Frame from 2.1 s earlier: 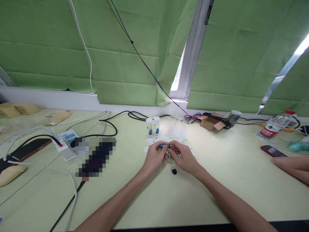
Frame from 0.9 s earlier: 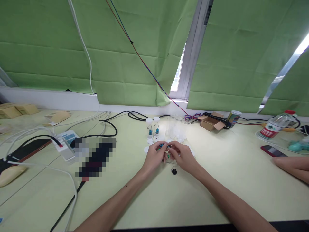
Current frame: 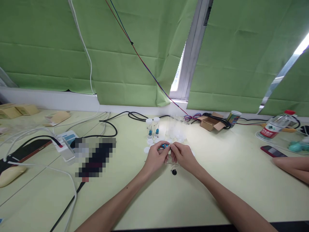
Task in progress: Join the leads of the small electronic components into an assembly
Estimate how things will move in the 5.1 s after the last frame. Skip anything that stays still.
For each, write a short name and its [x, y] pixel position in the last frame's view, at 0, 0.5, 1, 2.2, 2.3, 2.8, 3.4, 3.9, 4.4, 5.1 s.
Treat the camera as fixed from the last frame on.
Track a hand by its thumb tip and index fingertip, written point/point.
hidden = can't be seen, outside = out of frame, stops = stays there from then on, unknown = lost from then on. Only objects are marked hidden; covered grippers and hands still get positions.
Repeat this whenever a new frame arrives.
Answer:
right hand: [171, 144]/[172, 155] [170, 145]/[168, 149] [170, 146]/[169, 147] [170, 147]/[169, 147] [170, 146]/[169, 148] [170, 144]/[172, 153] [170, 146]/[169, 149] [170, 145]/[172, 154] [169, 146]/[169, 153] [169, 146]/[169, 151]

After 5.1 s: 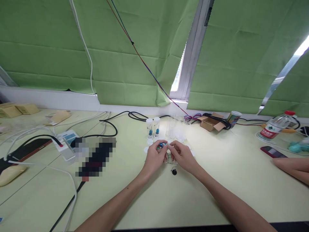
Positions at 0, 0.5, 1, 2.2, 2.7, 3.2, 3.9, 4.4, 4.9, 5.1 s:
right hand: [169, 146]/[169, 151] [170, 146]/[173, 156] [169, 146]/[169, 151] [170, 145]/[173, 156] [170, 146]/[169, 151] [169, 146]/[169, 149] [170, 145]/[170, 153] [170, 145]/[172, 154] [169, 147]/[169, 151] [170, 146]/[171, 155]

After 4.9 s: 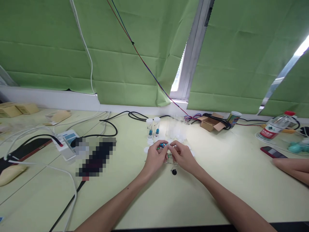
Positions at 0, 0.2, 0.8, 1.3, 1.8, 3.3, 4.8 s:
right hand: [169, 147]/[169, 151] [170, 146]/[171, 155] [170, 147]/[170, 153] [169, 147]/[169, 152] [170, 145]/[173, 156] stops

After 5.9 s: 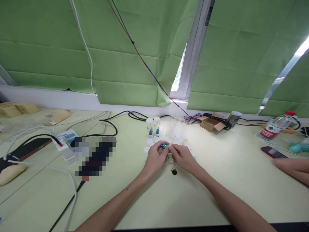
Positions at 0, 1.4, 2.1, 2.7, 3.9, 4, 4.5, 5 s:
right hand: [169, 146]/[174, 157] [169, 146]/[169, 150] [170, 145]/[171, 154] [170, 145]/[174, 155] [170, 145]/[171, 154] [170, 146]/[170, 153] [171, 143]/[173, 157] [170, 145]/[174, 156]

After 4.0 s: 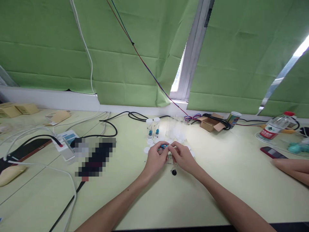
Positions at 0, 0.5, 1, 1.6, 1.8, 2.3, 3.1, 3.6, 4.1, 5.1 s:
right hand: [169, 147]/[170, 153] [171, 144]/[173, 157] [170, 145]/[173, 156] [170, 146]/[171, 155] [170, 145]/[174, 157] [169, 147]/[170, 154] [170, 146]/[172, 155] [170, 146]/[175, 157] stops

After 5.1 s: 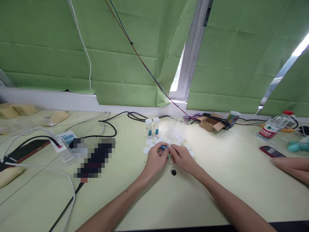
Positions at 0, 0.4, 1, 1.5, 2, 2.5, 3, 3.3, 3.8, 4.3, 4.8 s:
right hand: [169, 146]/[173, 158] [169, 146]/[173, 158] [169, 147]/[173, 158] [169, 147]/[173, 158] [169, 147]/[173, 158] [169, 146]/[174, 160] [169, 147]/[170, 155] [170, 145]/[173, 157] [169, 147]/[169, 152] [171, 144]/[174, 157] [169, 147]/[170, 152]

